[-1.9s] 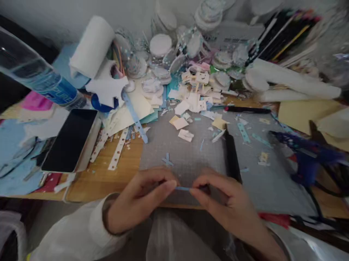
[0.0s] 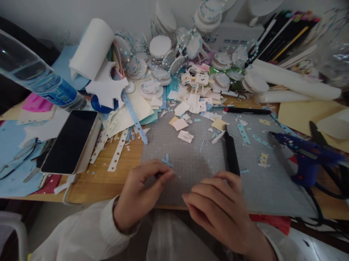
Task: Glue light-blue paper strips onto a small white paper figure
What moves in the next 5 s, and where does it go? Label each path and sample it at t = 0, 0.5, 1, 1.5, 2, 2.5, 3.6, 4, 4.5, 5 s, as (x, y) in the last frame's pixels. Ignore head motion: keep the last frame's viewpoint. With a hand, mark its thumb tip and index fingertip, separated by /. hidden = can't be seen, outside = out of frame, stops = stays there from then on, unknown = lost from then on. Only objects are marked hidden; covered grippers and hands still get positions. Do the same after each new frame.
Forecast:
long light-blue paper strip: (183, 190) (183, 192) (182, 195) (180, 203) (183, 194) (182, 196) hidden hidden hidden hidden
left hand: (173, 174)/(175, 179) (164, 159)/(171, 155) (180, 200)/(184, 203) (177, 199)/(175, 214) (176, 200)/(179, 197) (177, 198)/(178, 204) (171, 175)/(173, 185) (159, 154)/(168, 146) (151, 147)/(155, 147) (147, 147)/(153, 142)
right hand: (189, 196)/(185, 197) (196, 190)/(191, 192) (186, 196)/(186, 197) (180, 208)/(185, 200) (188, 194)/(188, 199) (186, 197)/(186, 201) (199, 206)/(192, 209) (209, 176)/(202, 172) (236, 179)/(232, 178) (226, 134)/(212, 132)

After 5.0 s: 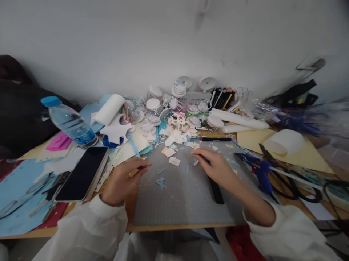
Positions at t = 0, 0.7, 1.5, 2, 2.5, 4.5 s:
short light-blue paper strip: (161, 171) (161, 171) (161, 171) (161, 171) (161, 171) (165, 164)
black utility knife: (216, 188) (216, 188) (217, 165) (199, 148) stops
left hand: (148, 168)/(152, 164) (142, 160)/(149, 157) (160, 155)/(164, 155) (174, 171)/(175, 156) (173, 191)/(176, 176) (163, 164)/(163, 165)
right hand: (198, 155)/(190, 155) (214, 159)/(214, 160) (222, 178)/(220, 174) (220, 191)/(220, 189) (185, 191)/(194, 190) unknown

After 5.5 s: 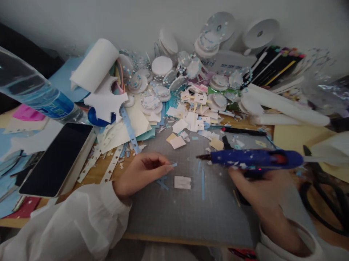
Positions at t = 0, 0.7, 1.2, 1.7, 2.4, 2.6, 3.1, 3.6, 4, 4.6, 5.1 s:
blue hot glue gun: (256, 159) (239, 169) (235, 170) (248, 162) (263, 152) (265, 150) (263, 151) (263, 151) (263, 151) (262, 150) (268, 150)
short light-blue paper strip: (173, 165) (178, 172) (178, 173) (177, 173) (179, 180) (180, 179) (182, 180) (182, 180) (182, 180) (182, 180) (176, 181)
left hand: (175, 168)/(171, 172) (175, 176)/(176, 178) (175, 176)/(177, 178) (175, 176)/(177, 178) (171, 182)/(179, 180) (173, 183)/(181, 182) (175, 181)/(180, 182) (166, 188)/(182, 180) (167, 191)/(182, 182) (169, 188)/(181, 182) (162, 175)/(164, 172)
right hand: (229, 162)/(238, 166) (218, 169)/(226, 167) (218, 169)/(224, 167) unknown

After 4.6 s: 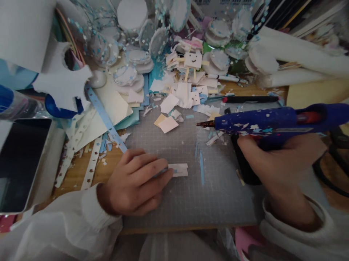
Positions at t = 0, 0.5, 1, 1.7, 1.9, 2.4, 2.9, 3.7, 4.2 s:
blue hot glue gun: (278, 122) (287, 121) (279, 121) (282, 121) (282, 123) (277, 123) (261, 143) (236, 160) (237, 159)
short light-blue paper strip: hidden (154, 171) (154, 171) (150, 170) (150, 166) (151, 160) (152, 154) (165, 171) (164, 172)
left hand: (159, 183)/(173, 174) (150, 169)/(153, 165) (148, 169)/(154, 167) (147, 161)/(154, 159) (141, 153)/(147, 150) (150, 160)/(155, 159) (151, 156)/(154, 148) (163, 178)/(164, 173) (163, 180)/(164, 173)
right hand: (241, 134)/(252, 147) (251, 132)/(261, 145) (249, 132)/(257, 145) (251, 132)/(260, 147) (250, 134)/(258, 149) (248, 135)/(254, 148) (235, 146)/(240, 153) (213, 160)/(222, 155) (215, 158)/(224, 154)

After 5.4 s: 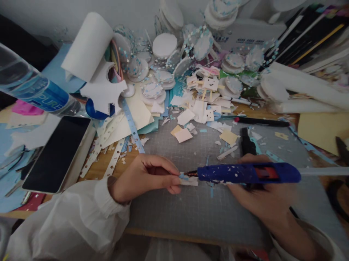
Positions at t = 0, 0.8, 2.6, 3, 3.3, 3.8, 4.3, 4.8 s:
blue hot glue gun: (249, 173) (249, 173) hidden (331, 184) stops
short light-blue paper strip: (183, 175) (183, 175) (171, 164) (176, 176) (179, 191) (207, 179) (200, 180) (197, 179)
left hand: (183, 184)/(180, 179) (184, 184)/(178, 180) (177, 173)/(171, 168) (181, 186)/(177, 181) (181, 199)/(180, 195) (175, 175)/(185, 166) (170, 188)/(191, 181) (174, 193)/(193, 182)

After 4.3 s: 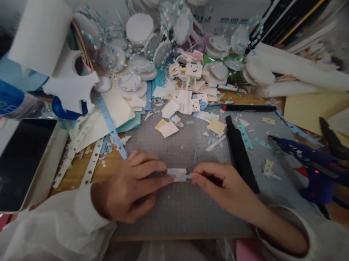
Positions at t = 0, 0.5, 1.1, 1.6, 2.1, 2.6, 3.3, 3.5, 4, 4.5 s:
small white paper figure: (177, 175) (178, 174) (179, 177) (179, 175) (181, 176) (180, 176) (183, 186) (184, 186) (184, 188) (179, 184)
short light-blue paper strip: (172, 175) hidden hidden hidden hidden hidden (177, 188) (177, 188) (173, 187) (169, 185)
short light-blue paper strip: (187, 177) (184, 175) (184, 176) (184, 177) (185, 178) (184, 178) (195, 187) (195, 189) (196, 188) (192, 184)
left hand: (153, 190)/(175, 180) (159, 194)/(179, 180) (161, 193)/(177, 183) (169, 181)/(174, 182) (170, 180)/(174, 182) (172, 180)/(174, 175) (173, 190)/(174, 184) (173, 192)/(174, 186) (173, 196)/(175, 189) (169, 189)/(173, 180)
right hand: (191, 175)/(196, 189) (190, 174)/(197, 188) (190, 175)/(199, 188) (190, 177)/(196, 191) (191, 179)/(201, 192) (190, 180)/(200, 192) (184, 190)/(184, 196) (183, 190)/(185, 196) (183, 190)/(185, 198) (189, 192)/(181, 184)

